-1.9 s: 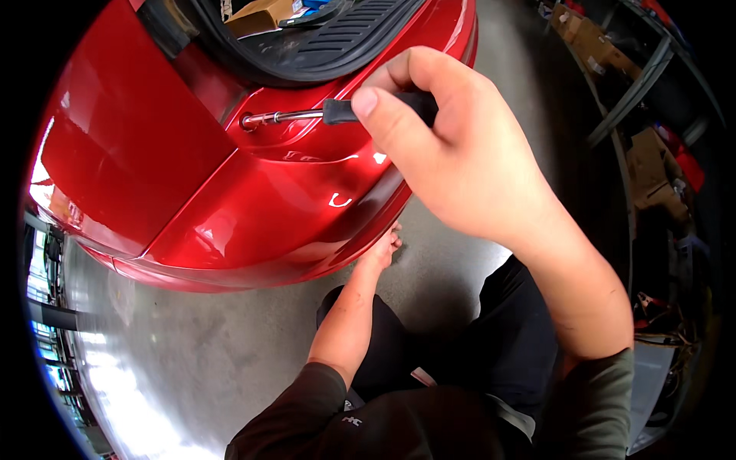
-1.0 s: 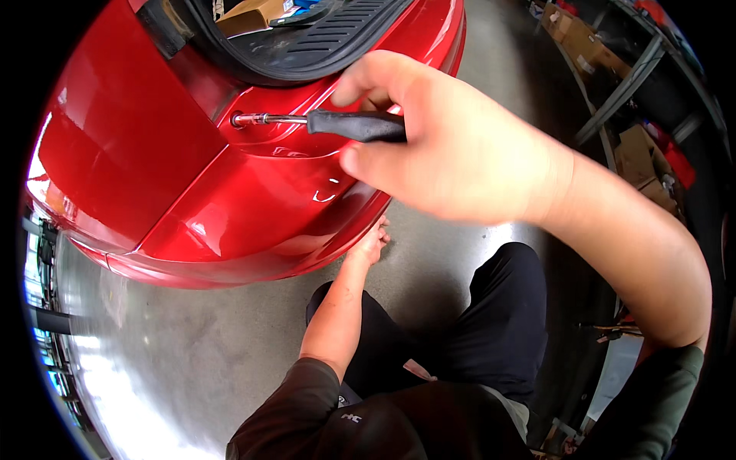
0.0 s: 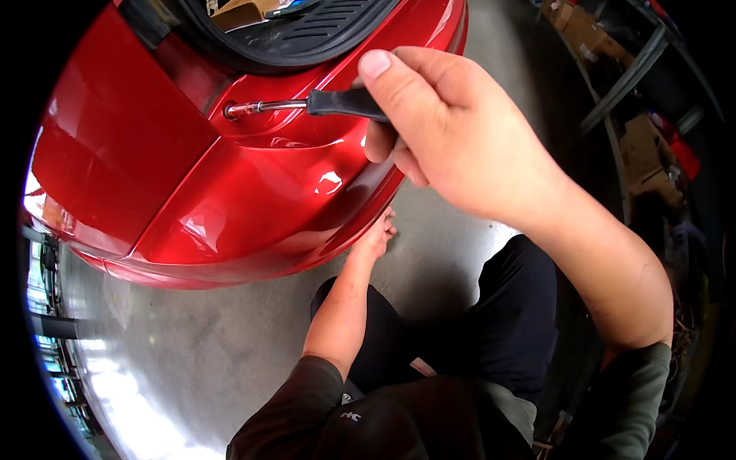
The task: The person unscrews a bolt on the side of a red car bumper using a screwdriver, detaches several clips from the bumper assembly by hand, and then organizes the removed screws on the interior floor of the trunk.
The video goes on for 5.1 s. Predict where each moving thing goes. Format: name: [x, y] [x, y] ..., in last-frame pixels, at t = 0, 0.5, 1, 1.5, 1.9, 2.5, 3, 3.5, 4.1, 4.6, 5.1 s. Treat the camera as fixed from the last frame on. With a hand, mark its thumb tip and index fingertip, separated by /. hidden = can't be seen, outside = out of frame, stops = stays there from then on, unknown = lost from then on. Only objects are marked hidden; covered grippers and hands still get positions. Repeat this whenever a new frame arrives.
black-handled socket screwdriver: [319, 102] [313, 106] [311, 103] [312, 114] [309, 102] [296, 112] [303, 109] stops
right hand: [355, 87]/[367, 99] [346, 96]/[362, 105] [344, 107]/[357, 95] [358, 72]/[366, 110] [350, 107]/[359, 100] [351, 130]/[326, 101] [339, 128]/[365, 117] [338, 101]/[352, 91] [360, 110]/[357, 87] [354, 92]/[373, 105] [353, 115]/[372, 132]

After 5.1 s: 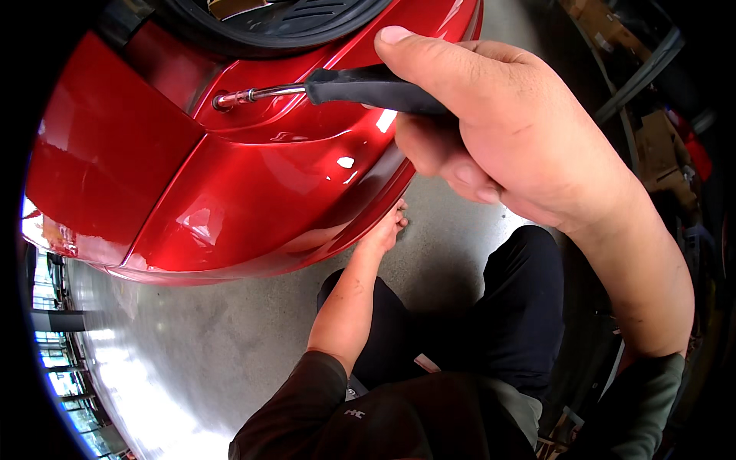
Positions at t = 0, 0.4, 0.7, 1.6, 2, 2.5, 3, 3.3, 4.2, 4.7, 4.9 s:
black-handled socket screwdriver: [321, 86] [314, 95] [320, 100] [318, 86] [323, 97] [314, 86] [316, 87] [316, 85] [312, 86] [316, 81] [296, 97]
right hand: [380, 100]/[400, 120] [372, 103]/[390, 107] [381, 125]/[389, 107] [378, 110]/[377, 87] [365, 88]/[367, 117] [367, 46]/[381, 104] [381, 51]/[404, 103] [382, 64]/[396, 116] [370, 112]/[333, 84] [334, 72]/[325, 75] [351, 116]/[327, 66]

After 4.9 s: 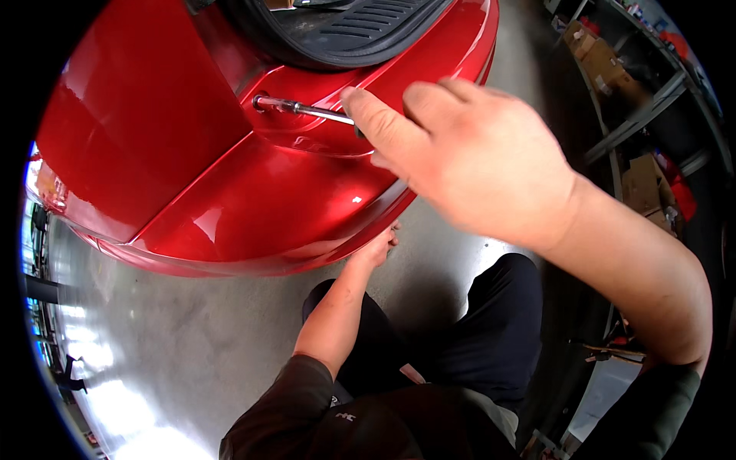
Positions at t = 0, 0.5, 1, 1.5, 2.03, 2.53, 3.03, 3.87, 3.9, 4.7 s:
black-handled socket screwdriver: [347, 120] [336, 117] [338, 112] [373, 102] [361, 115] [360, 113] [349, 115] [531, 161] [531, 165] [601, 202]
left hand: [395, 217]/[395, 222] [395, 220]/[395, 221] [396, 219]/[396, 219] [397, 219]/[399, 217] [397, 217]/[397, 221] [397, 218]/[396, 221] [396, 220]/[398, 218] [401, 221]/[405, 221] [397, 227]/[402, 225] [572, 222]/[580, 220]
right hand: [391, 146]/[378, 98] [409, 146]/[370, 98] [403, 139]/[356, 95] [391, 129]/[381, 91] [375, 134]/[388, 143] [377, 133]/[379, 105] [359, 124]/[376, 139] [549, 185]/[538, 184] [546, 187]/[536, 185] [608, 218]/[605, 221]

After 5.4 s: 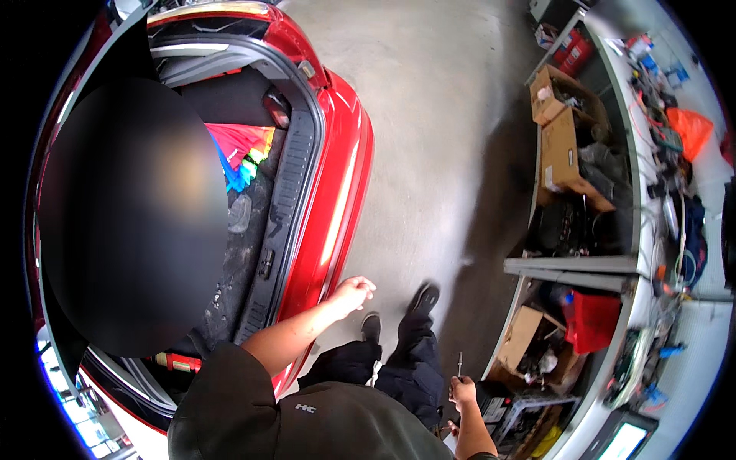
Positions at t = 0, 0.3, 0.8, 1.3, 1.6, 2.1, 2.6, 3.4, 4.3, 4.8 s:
black-handled socket screwdriver: [459, 374] [497, 306] [485, 78] [383, 40] [380, 66] [380, 86] [354, 109] [358, 107] [348, 84] [348, 84]
red car rear bumper: [328, 224] [328, 224] [328, 224] [328, 224] [328, 224] [328, 224] [328, 224] [328, 224] [328, 224] [345, 143]
left hand: [367, 289]/[374, 291] [364, 222]/[371, 223] [411, 91]/[412, 86] [390, 43]/[380, 31] [348, 126]/[342, 129] [345, 180]/[343, 187] [332, 189]/[325, 206] [336, 183]/[331, 201] [303, 170]/[298, 189] [335, 103]/[331, 111]
right hand: [453, 377]/[452, 380] [492, 307]/[491, 311] [476, 77]/[477, 88] [384, 48]/[381, 54] [385, 71]/[389, 75] [385, 86]/[387, 87] [362, 110]/[359, 109] [363, 109]/[351, 106] [312, 80]/[308, 84] [302, 70]/[300, 82]

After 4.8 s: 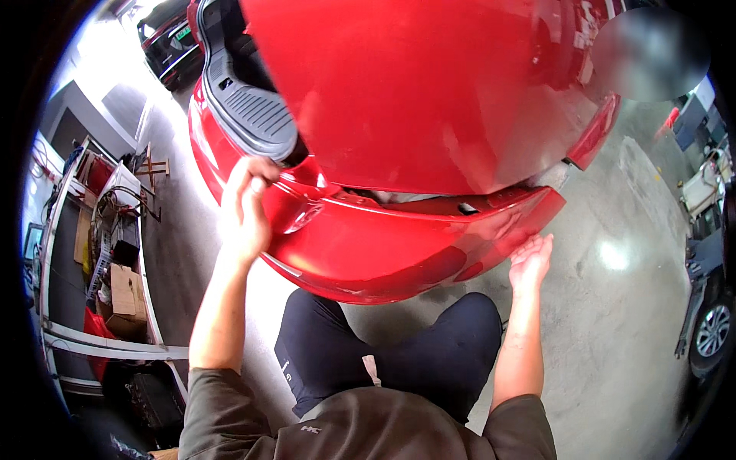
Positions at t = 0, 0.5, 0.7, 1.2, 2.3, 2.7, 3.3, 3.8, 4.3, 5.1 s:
red car rear bumper: [362, 251] [360, 236] [363, 238] [365, 233] [372, 256] [367, 256] [359, 264] [364, 243] [378, 241] [367, 250]
left hand: [259, 176]/[273, 174] [289, 266]/[286, 225] [296, 268]/[291, 227] [303, 255]/[294, 220] [294, 258]/[281, 222] [293, 256]/[280, 219] [291, 257]/[279, 222] [300, 246]/[291, 220] [290, 187]/[271, 147] [309, 171]/[307, 137]
right hand: [553, 234]/[531, 225] [560, 231]/[540, 219] [565, 227]/[548, 216] [580, 212]/[562, 203] [585, 209]/[559, 190] [576, 216]/[547, 187] [566, 224]/[538, 193] [574, 219]/[551, 190] [593, 207]/[572, 188] [591, 206]/[560, 187]

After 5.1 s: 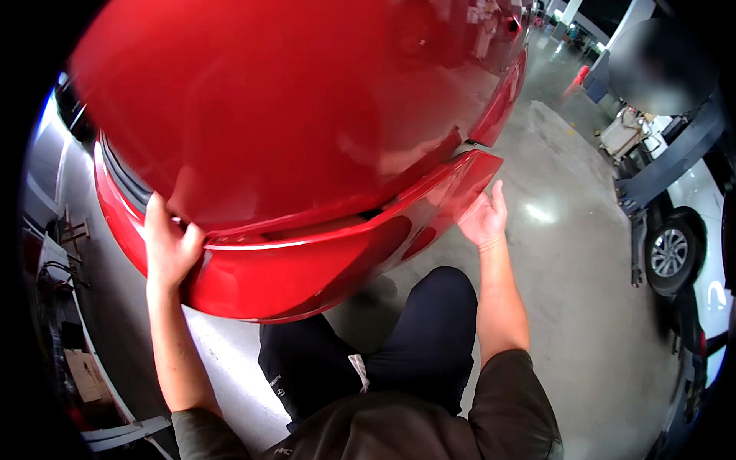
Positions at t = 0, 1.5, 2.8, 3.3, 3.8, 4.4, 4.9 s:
black-handled socket screwdriver: [439, 306] [439, 306] [439, 306] [439, 306] [440, 294] [449, 276] [444, 264]
red car rear bumper: [282, 276] [422, 226] [448, 201] [333, 233] [375, 212] [402, 219] [358, 228]
left hand: [195, 219]/[187, 182] [353, 249]/[253, 213] [339, 228]/[263, 182] [318, 224]/[219, 213] [381, 213]/[344, 162] [380, 239]/[359, 182] [346, 246]/[271, 188]
right hand: [501, 178]/[463, 167] [450, 204]/[430, 201] [495, 177]/[444, 189] [446, 309]/[451, 307] [431, 297]/[442, 299] [446, 284]/[452, 282] [448, 273]/[449, 267]

